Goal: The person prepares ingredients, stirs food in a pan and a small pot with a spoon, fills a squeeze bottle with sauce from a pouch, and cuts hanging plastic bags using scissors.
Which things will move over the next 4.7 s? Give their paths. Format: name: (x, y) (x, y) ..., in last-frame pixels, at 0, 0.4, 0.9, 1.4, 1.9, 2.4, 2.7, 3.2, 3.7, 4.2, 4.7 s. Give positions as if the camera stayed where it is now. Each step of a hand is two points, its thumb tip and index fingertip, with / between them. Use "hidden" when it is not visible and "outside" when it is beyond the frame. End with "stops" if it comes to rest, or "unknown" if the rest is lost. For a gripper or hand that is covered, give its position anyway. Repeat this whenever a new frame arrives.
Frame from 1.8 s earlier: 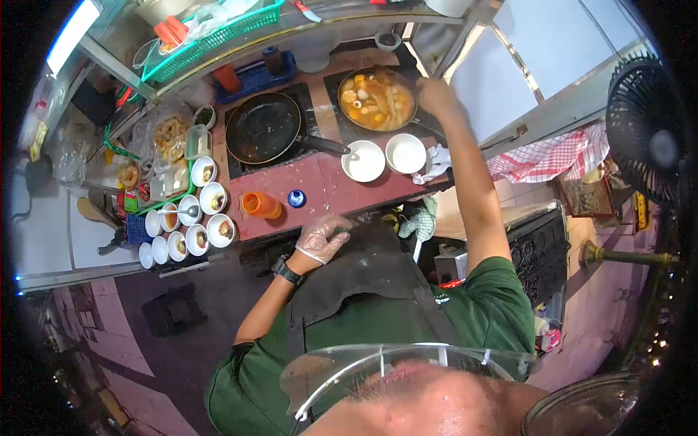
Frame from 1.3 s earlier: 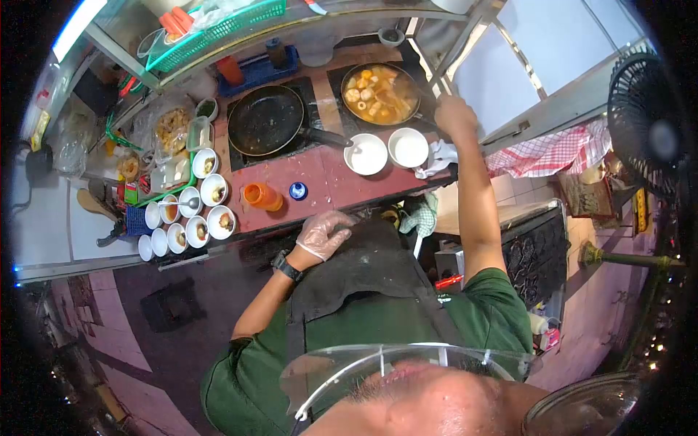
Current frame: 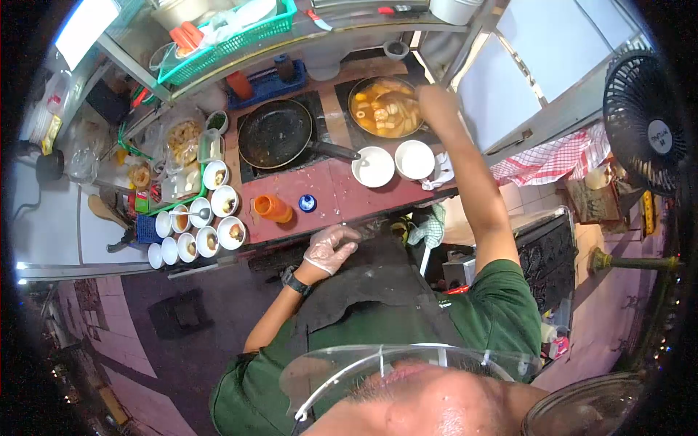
wooden spoon with dark handle: (406, 97) (427, 127) stops
green ketchup pouch: hidden hidden hidden hidden hidden (367, 274) (365, 233) (297, 215) (285, 194) (272, 195) (262, 202)
left hand: (354, 247)/(355, 238) (355, 247)/(355, 239) (350, 254)/(351, 247) (333, 275)/(332, 268) (332, 278)/(332, 273) (339, 312)/(367, 281) (333, 285)/(344, 249) (270, 214)/(289, 198) (265, 202)/(289, 178) (263, 197)/(281, 177) (256, 199)/(279, 175)
right hand: (422, 97)/(423, 97) (442, 132)/(443, 121) (415, 232)/(412, 231) (414, 202)/(411, 202) (407, 220)/(403, 226) (408, 269)/(397, 259) (360, 289)/(366, 247) (324, 234)/(331, 202) (312, 195)/(310, 179) (298, 190)/(279, 177) (278, 199)/(254, 188)

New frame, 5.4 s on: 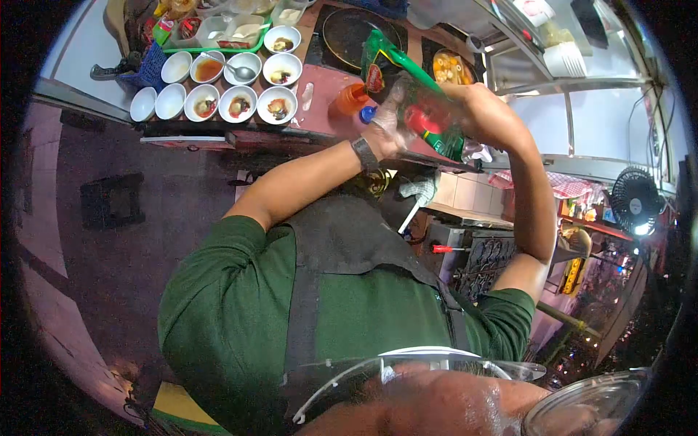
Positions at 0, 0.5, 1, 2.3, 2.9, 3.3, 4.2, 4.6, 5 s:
green ketchup pouch: (412, 96) (409, 99) (409, 102) (415, 125) (392, 189) hidden hidden hidden hidden
orange squeeze bottle: (350, 99) (350, 99) (350, 99) (350, 99) (350, 99) (350, 99) (350, 99) (340, 101) (324, 114)
left hand: (399, 82)/(427, 87) (402, 87)/(421, 89) (387, 86)/(421, 97) (412, 123)/(410, 113) (352, 206)/(347, 198) (317, 207)/(314, 206) (358, 133)/(333, 104) (358, 114)/(340, 91) (345, 131)/(316, 91)
right hand: (456, 114)/(429, 88) (450, 120)/(422, 92) (451, 123)/(427, 97) (431, 155)/(428, 135) (397, 190)/(394, 190) (415, 159)/(415, 160) (444, 180)/(443, 181) (469, 163)/(472, 157) outside

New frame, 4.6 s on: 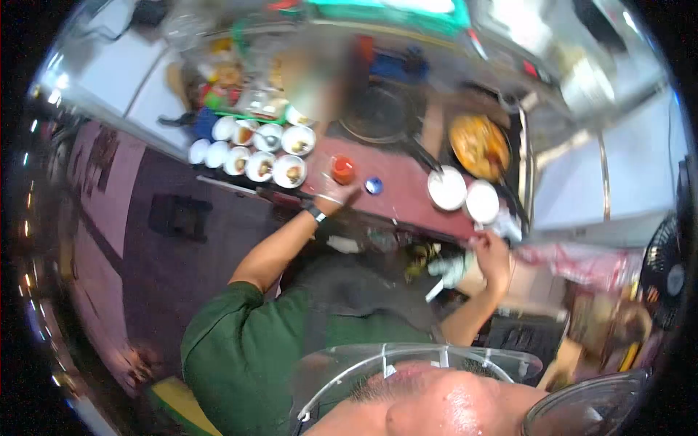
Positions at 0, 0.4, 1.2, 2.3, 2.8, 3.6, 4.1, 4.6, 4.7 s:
orange squeeze bottle: (342, 171) (308, 182) (179, 143) (337, 149) (337, 169) (341, 173) stops
crumpled white wiping tissue: (505, 227) (505, 227) (505, 227) (505, 227) (498, 227) (422, 216) (407, 180) (337, 142) (325, 136)
small white tissue: hidden hidden outside (414, 250) (485, 232) (418, 215) (398, 183) (334, 140) (323, 134)
left hand: (359, 184)/(342, 162) (323, 199)/(303, 163) (192, 159)/(177, 135) (358, 168)/(338, 138) (356, 183)/(332, 155) (354, 187)/(336, 159) (356, 188)/(341, 165) stops
right hand: (472, 240)/(478, 232) (254, 81)/(227, 58) (159, 8)/outside (433, 238)/(430, 241) (493, 236)/(508, 218) (418, 222)/(422, 218) (399, 183)/(401, 180) (338, 153)/(338, 153) (329, 148)/(330, 148)

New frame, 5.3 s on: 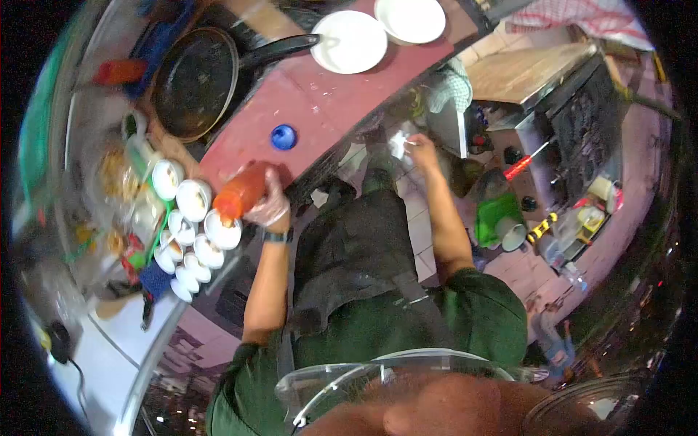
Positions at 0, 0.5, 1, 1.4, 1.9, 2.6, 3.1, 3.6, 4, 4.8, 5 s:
orange squeeze bottle: (242, 193) (233, 207) (245, 189) (246, 183) (241, 206) (243, 309) (244, 303) (256, 324) (274, 339) outside outside
blue nozzle cap: (284, 137) (284, 137) (284, 137) (284, 137) (224, 224) (218, 353) (233, 319) (251, 317) (261, 309) outside outside
left hand: (273, 168)/(242, 169) (257, 181)/(230, 182) (270, 170)/(233, 172) (267, 170)/(217, 183) (268, 197)/(223, 194) (267, 329)/(251, 295) (273, 323)/(252, 288) (289, 335)/(284, 306) (292, 358)/(289, 276) (193, 136)/(256, 72) (239, 150)/(277, 130)
right hand: (403, 141)/(405, 139) (370, 122)/(372, 123) (449, 71)/(455, 66) (388, 123)/(387, 98) (238, 253)/(199, 235) (235, 379)/(189, 353) (239, 343)/(215, 315) (284, 346)/(234, 323) (256, 352)/(239, 302) outside unknown

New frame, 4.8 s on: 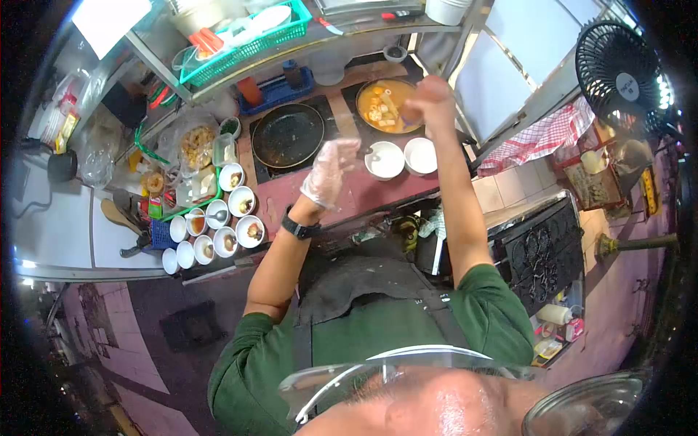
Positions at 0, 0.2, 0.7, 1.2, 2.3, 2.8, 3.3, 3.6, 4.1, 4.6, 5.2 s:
black frying pan, empty: (288, 135) (288, 135) (288, 135) (288, 135) (278, 144) (220, 195) (196, 205) (201, 201) (206, 203) (218, 185) (229, 173)
orange squeeze bottle: (425, 98) (418, 73) (400, 86) (274, 89) (277, 81) stops
blue nozzle cap: (386, 98) (395, 84) (372, 94) hidden (261, 74) (261, 74) (261, 74) (261, 74) (261, 74) (261, 74) hidden
left hand: (328, 146)/(355, 143) (321, 173)/(339, 178) (287, 225)/(297, 227) (294, 235)/(302, 239) (312, 180)/(319, 181) (230, 284)/(235, 275) (218, 282)/(221, 273) (222, 279)/(225, 270) (223, 284)/(226, 276) (219, 264)/(223, 259) (246, 245)/(249, 245)
right hand: (405, 106)/(415, 87) (406, 75)/(415, 64) (399, 67)/(398, 67) (273, 54)/(262, 58) (312, 229)/(314, 219) (316, 221)/(319, 209) (310, 222)/(312, 210) (313, 219)/(315, 207) (307, 223)/(309, 210) (379, 170)/(384, 157) (448, 137)/(450, 127)

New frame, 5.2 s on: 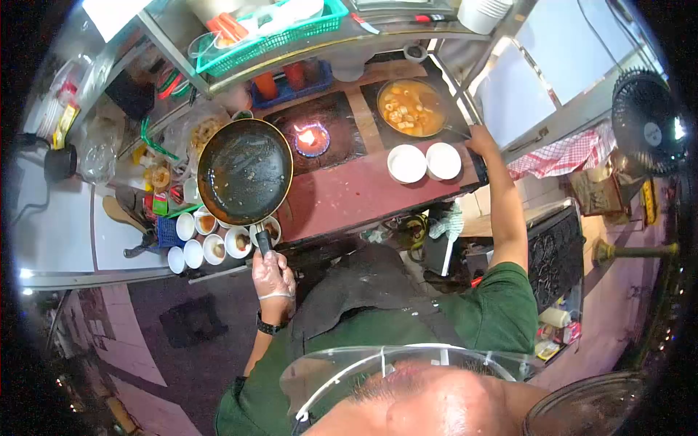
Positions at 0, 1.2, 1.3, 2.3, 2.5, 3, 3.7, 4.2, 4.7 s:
black frying pan, empty: (245, 171) (213, 198) (215, 197) (421, 97) (412, 107) stops
pan of orange soup: (411, 108) (308, 134) stops
wooden spoon with dark handle: (445, 120) (340, 138) (344, 140) (340, 159) (340, 159) (340, 159) (340, 159) (348, 146) (343, 156)
white paper bowl: (407, 163) (407, 163) (407, 163) (407, 163) (407, 163) (407, 163) (396, 148) (291, 202) (301, 198)
white paper bowl: (443, 161) (443, 161) (443, 161) (443, 161) (443, 161) (443, 161) (462, 147) (332, 193) (341, 190)
left hand: (268, 251)/(271, 250) (226, 279)/(221, 265) (228, 278)/(221, 264) (462, 131)/(462, 132) (473, 141)/(470, 138) (499, 173)/(490, 159) (428, 175)/(428, 167) (313, 215)/(314, 207) (379, 274)/(386, 260)
right hand: (466, 143)/(469, 133) (354, 164)/(359, 154) (362, 165)/(367, 152) (425, 215)/(426, 202) (425, 214)/(429, 202) (420, 212)/(426, 203) (377, 221)/(378, 204) (379, 163)/(377, 155) (397, 229)/(398, 229)

